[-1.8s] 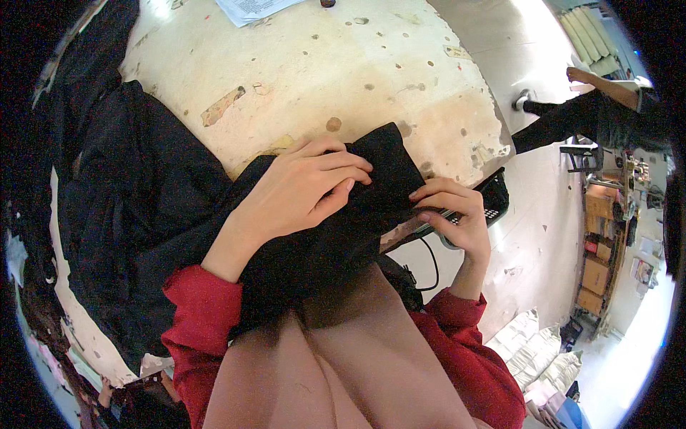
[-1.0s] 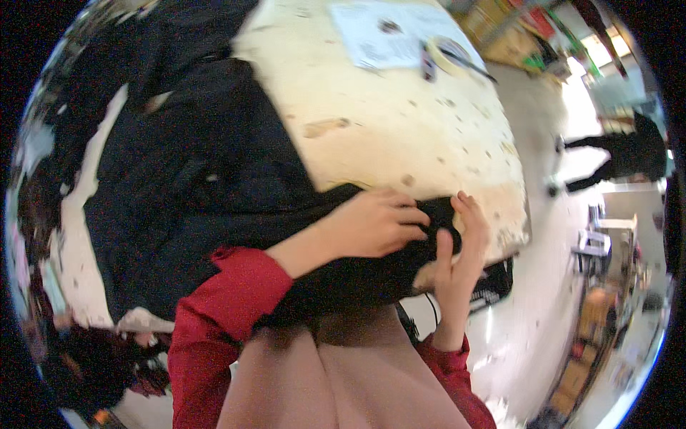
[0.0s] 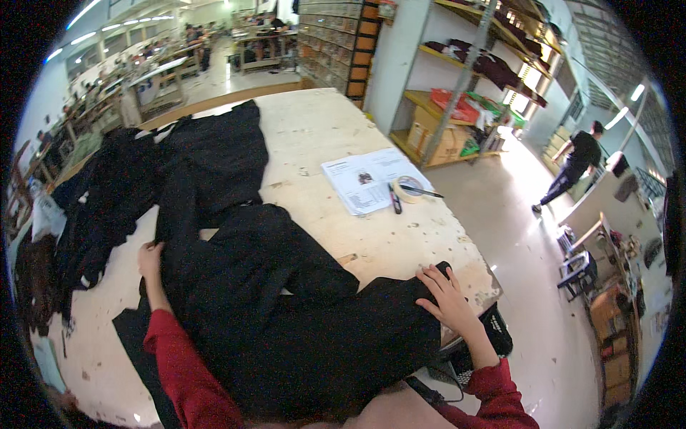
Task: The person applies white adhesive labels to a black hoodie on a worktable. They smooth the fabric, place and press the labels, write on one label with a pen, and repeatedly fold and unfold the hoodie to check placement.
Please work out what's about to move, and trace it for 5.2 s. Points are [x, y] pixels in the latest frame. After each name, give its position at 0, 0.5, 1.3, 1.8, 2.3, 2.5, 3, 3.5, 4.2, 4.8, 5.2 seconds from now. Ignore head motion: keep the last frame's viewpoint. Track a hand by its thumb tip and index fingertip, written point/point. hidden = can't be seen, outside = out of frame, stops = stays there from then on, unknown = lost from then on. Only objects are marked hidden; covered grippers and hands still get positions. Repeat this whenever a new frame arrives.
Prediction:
black hoodie: [257, 300] [285, 310] [274, 327] [281, 336] [295, 326] [307, 321] [282, 342] [270, 356] [283, 350] [280, 347] [282, 339]
left hand: [163, 242]/[148, 240] [333, 375]/[330, 357] [172, 335]/[167, 330] [131, 421]/[127, 413] [270, 340]/[272, 323] [262, 354]/[259, 331] [349, 381]/[328, 351] [253, 387]/[247, 372] [277, 383]/[275, 376] [286, 384]/[280, 383] [287, 383]/[280, 382]
right hand: [416, 302]/[419, 273] [394, 234]/[375, 231] [309, 361]/[281, 353] [469, 277]/[472, 264] [475, 304]/[477, 293] [508, 274]/[505, 270] [486, 262]/[482, 255] [368, 312]/[355, 306] [333, 405]/[318, 398] [335, 366]/[331, 360] [346, 353]/[336, 352]

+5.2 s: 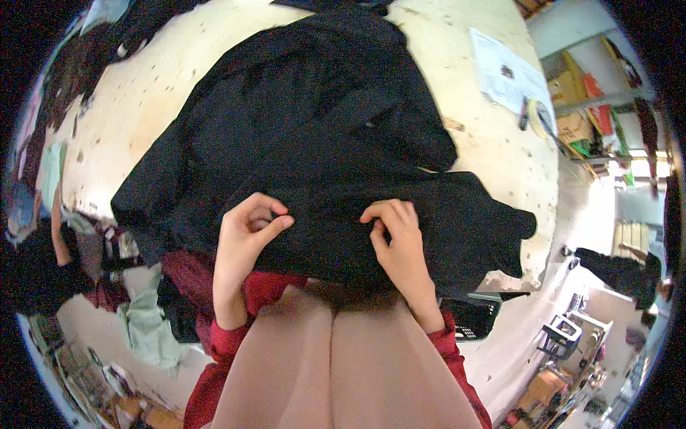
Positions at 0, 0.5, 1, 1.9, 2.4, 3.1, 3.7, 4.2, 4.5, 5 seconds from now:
black hoodie: [316, 161] [362, 124] [381, 122] [413, 168] [398, 178] [456, 178] [443, 196] [366, 144] [359, 129] [339, 149]
left hand: [289, 220]/[282, 214] [524, 172]/[523, 101] [530, 174]/[516, 182] [515, 64]/[490, 71] [545, 80]/[532, 60] [543, 113]/[548, 64] [528, 141]/[535, 62] [377, 204]/[348, 114] [348, 203]/[315, 133] [318, 182]/[314, 166]
right hand: [379, 222]/[370, 213] [539, 202]/[540, 191] [555, 225]/[551, 237] [613, 144]/[614, 133] [584, 121]/[608, 106] [594, 155]/[646, 165] [610, 150]/[626, 134] [493, 148]/[555, 112] [449, 147]/[473, 115] [546, 138]/[551, 126]

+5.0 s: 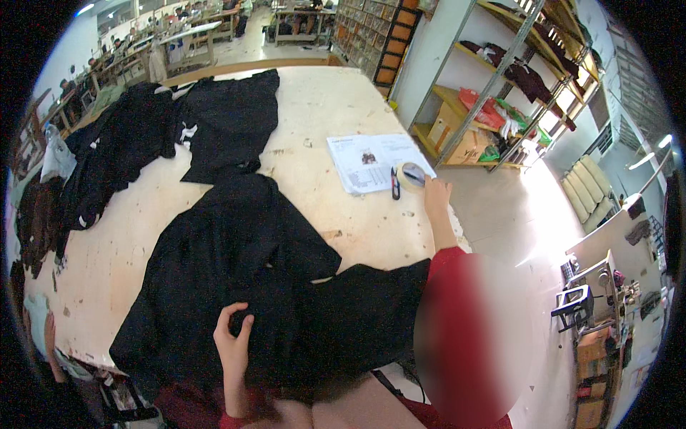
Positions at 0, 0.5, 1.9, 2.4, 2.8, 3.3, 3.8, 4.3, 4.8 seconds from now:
black hoodie: [257, 290] [251, 288] [233, 311] [233, 311] [228, 304] [225, 298] stops
roll of masking tape: [413, 176] [411, 177] [329, 358] [375, 335] [367, 270] [374, 268] stops
black pen: [420, 179] [377, 207] stops
white tape label: hidden hidden [394, 371] [387, 312] [381, 272] [267, 331] [295, 335] [322, 336] [311, 357]
left hand: [251, 317]/[244, 307] [241, 324]/[237, 311] [373, 394]/[376, 383] [371, 362]/[358, 297] [264, 311]/[251, 300] [265, 337]/[247, 319] [277, 352]/[264, 336] [262, 342]/[260, 333] [266, 338]/[268, 336]
right hand: [429, 186]/[428, 173] [411, 186]/[413, 175] [384, 382]/[414, 366] [400, 294]/[413, 265] [375, 274]/[387, 256] [272, 337]/[275, 329] [291, 323]/[300, 296] [318, 325]/[340, 290] [299, 322]/[304, 322]

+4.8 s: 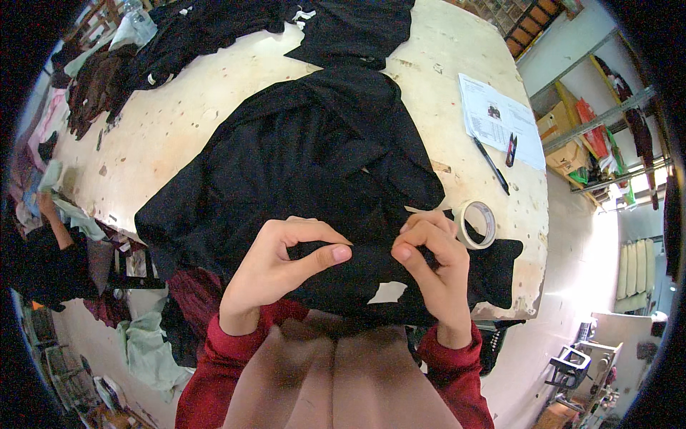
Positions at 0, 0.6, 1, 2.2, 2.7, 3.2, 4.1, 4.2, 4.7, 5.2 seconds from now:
black hoodie: [311, 188] [313, 186] [317, 183] [314, 185] [332, 191] [325, 190] [312, 190] [313, 190] [315, 191] [312, 184]
white tape label: [387, 293] [366, 303] [322, 277] [299, 253] [380, 307] [423, 293] [410, 275] [410, 276] [388, 243] [353, 224]
left hand: [348, 252]/[347, 249] [360, 262]/[357, 259] [310, 217]/[313, 223] [267, 191]/[289, 195] [346, 276]/[340, 257] [336, 206]/[346, 202] [338, 215]/[348, 184] [342, 222]/[349, 185] [304, 206]/[312, 195] [337, 218]/[322, 200]
right hand: [391, 248]/[396, 249] [386, 265]/[391, 262] [416, 252]/[416, 254] [388, 249]/[390, 218] [375, 279]/[387, 266] [441, 246]/[442, 243] [400, 278]/[409, 225] [401, 279]/[410, 227] [443, 233]/[457, 209] [356, 225]/[373, 237]

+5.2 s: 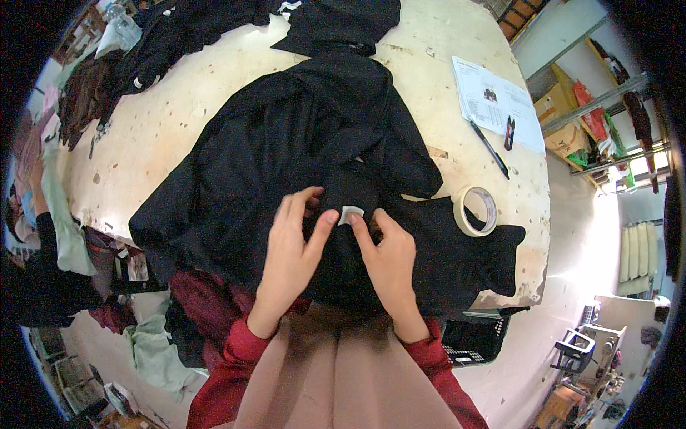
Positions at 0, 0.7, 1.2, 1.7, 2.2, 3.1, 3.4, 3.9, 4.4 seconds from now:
black hoodie: [305, 177] [315, 175] [314, 181] [333, 182] [377, 185] [355, 188] [354, 184] [344, 185] [328, 173]
roll of masking tape: [475, 210] [475, 210] [499, 174] stops
white tape label: [350, 216] [412, 237] hidden hidden hidden [515, 313] [491, 304] [439, 283] [371, 255]
left hand: [332, 211]/[317, 193] [370, 241]/[362, 216] [372, 262]/[367, 204] [406, 255]/[431, 222] [477, 230]/[483, 206] [347, 213]/[343, 208] [310, 169]/[303, 164] [338, 177]/[345, 162] [347, 199]/[341, 194]
right hand: [353, 217]/[371, 228] [430, 229]/[415, 228] [486, 193]/[492, 186] [452, 268]/[460, 244] [512, 328]/[521, 314] [535, 291]/[544, 285] [545, 278]/[553, 272] [488, 276]/[524, 237] [414, 239]/[421, 228]

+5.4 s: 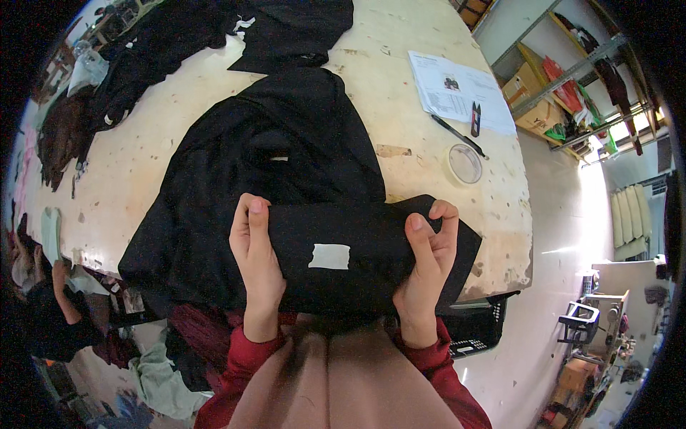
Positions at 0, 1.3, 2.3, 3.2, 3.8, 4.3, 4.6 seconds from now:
black hoodie: [284, 198] [280, 198] [280, 198] [271, 201] [266, 203] [263, 211] [262, 213]
roll of masking tape: [463, 164] [380, 241] [425, 310] [460, 205] stops
white tape label: [330, 256] [312, 222] [312, 222] [316, 225] stops
left hand: [256, 196]/[267, 215] [386, 277]/[382, 250] [404, 361]/[434, 364] [330, 252]/[341, 222] [333, 256]/[344, 230] [330, 255]/[344, 228] [330, 253]/[343, 223]
right hand: [410, 213]/[430, 212] [416, 233]/[407, 205] [509, 257]/[521, 210] [355, 224]/[362, 212] [376, 212]/[379, 203] [326, 128]/[328, 114] [313, 145]/[317, 130]

